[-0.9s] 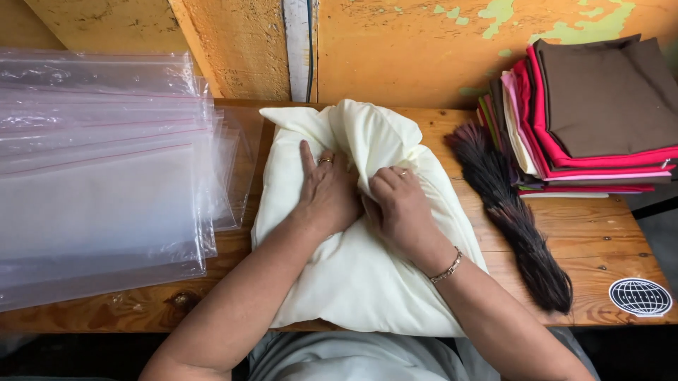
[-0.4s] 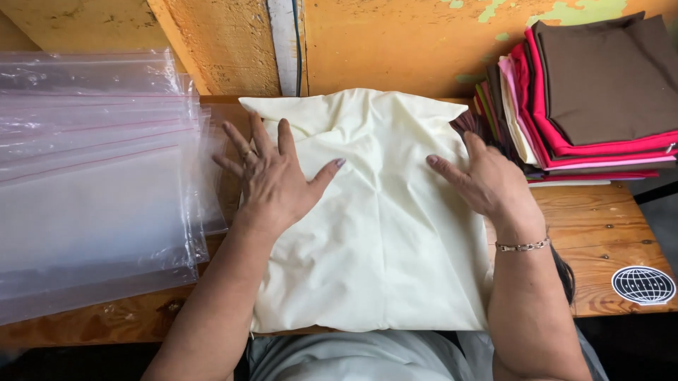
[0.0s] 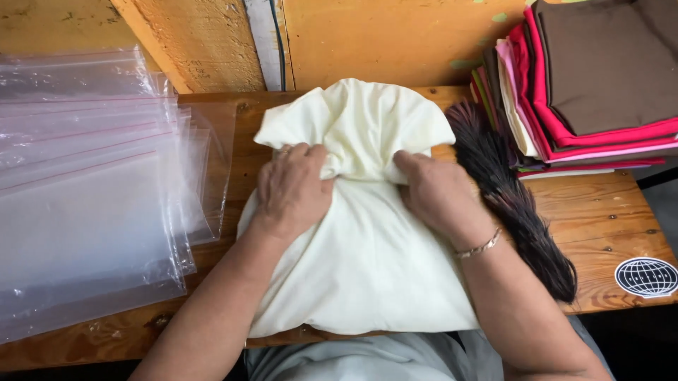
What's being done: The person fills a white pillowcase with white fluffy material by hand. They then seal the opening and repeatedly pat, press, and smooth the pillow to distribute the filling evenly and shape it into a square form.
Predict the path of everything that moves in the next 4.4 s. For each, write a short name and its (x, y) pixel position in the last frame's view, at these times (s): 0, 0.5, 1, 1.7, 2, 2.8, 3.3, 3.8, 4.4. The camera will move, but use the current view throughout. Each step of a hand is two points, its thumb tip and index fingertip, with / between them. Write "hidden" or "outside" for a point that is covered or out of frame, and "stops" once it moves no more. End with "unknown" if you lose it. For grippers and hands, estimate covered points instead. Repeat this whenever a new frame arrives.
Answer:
white square pillow: (358, 212) (357, 218) (359, 216) (363, 211) (369, 250) (358, 234) (363, 234) (361, 233) (358, 179)
left hand: (330, 180)/(321, 168) (353, 203)/(346, 178) (341, 191)/(335, 185) (344, 184)/(329, 148) (331, 200)/(328, 180) (340, 181)/(322, 139) (363, 190)/(358, 146) (357, 275)/(343, 233) (331, 220)/(324, 206)
right hand: (401, 189)/(402, 170) (329, 206)/(346, 179) (366, 184)/(385, 176) (381, 166)/(387, 142) (405, 226)/(403, 196) (351, 178)/(346, 159) (372, 272)/(373, 219) (455, 313)/(441, 260) (422, 228)/(431, 210)

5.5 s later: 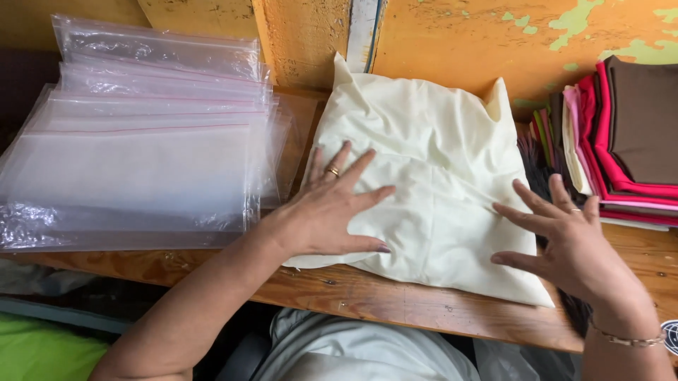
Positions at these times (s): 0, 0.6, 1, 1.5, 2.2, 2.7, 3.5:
white square pillow: (422, 185) (419, 182) (415, 178) (418, 192) (429, 229) (431, 227) (417, 223)
left hand: (388, 251)/(395, 188) (387, 243)/(383, 212) (396, 225)/(390, 208) (414, 246)/(407, 165) (418, 243)/(435, 207) (423, 233)/(419, 174) (419, 203)/(402, 154)
right hand: (498, 263)/(495, 208) (472, 267)/(477, 209) (448, 248)/(450, 216) (428, 254)/(443, 176) (490, 183)/(504, 134) (440, 215)/(475, 169) (421, 155)/(446, 127)

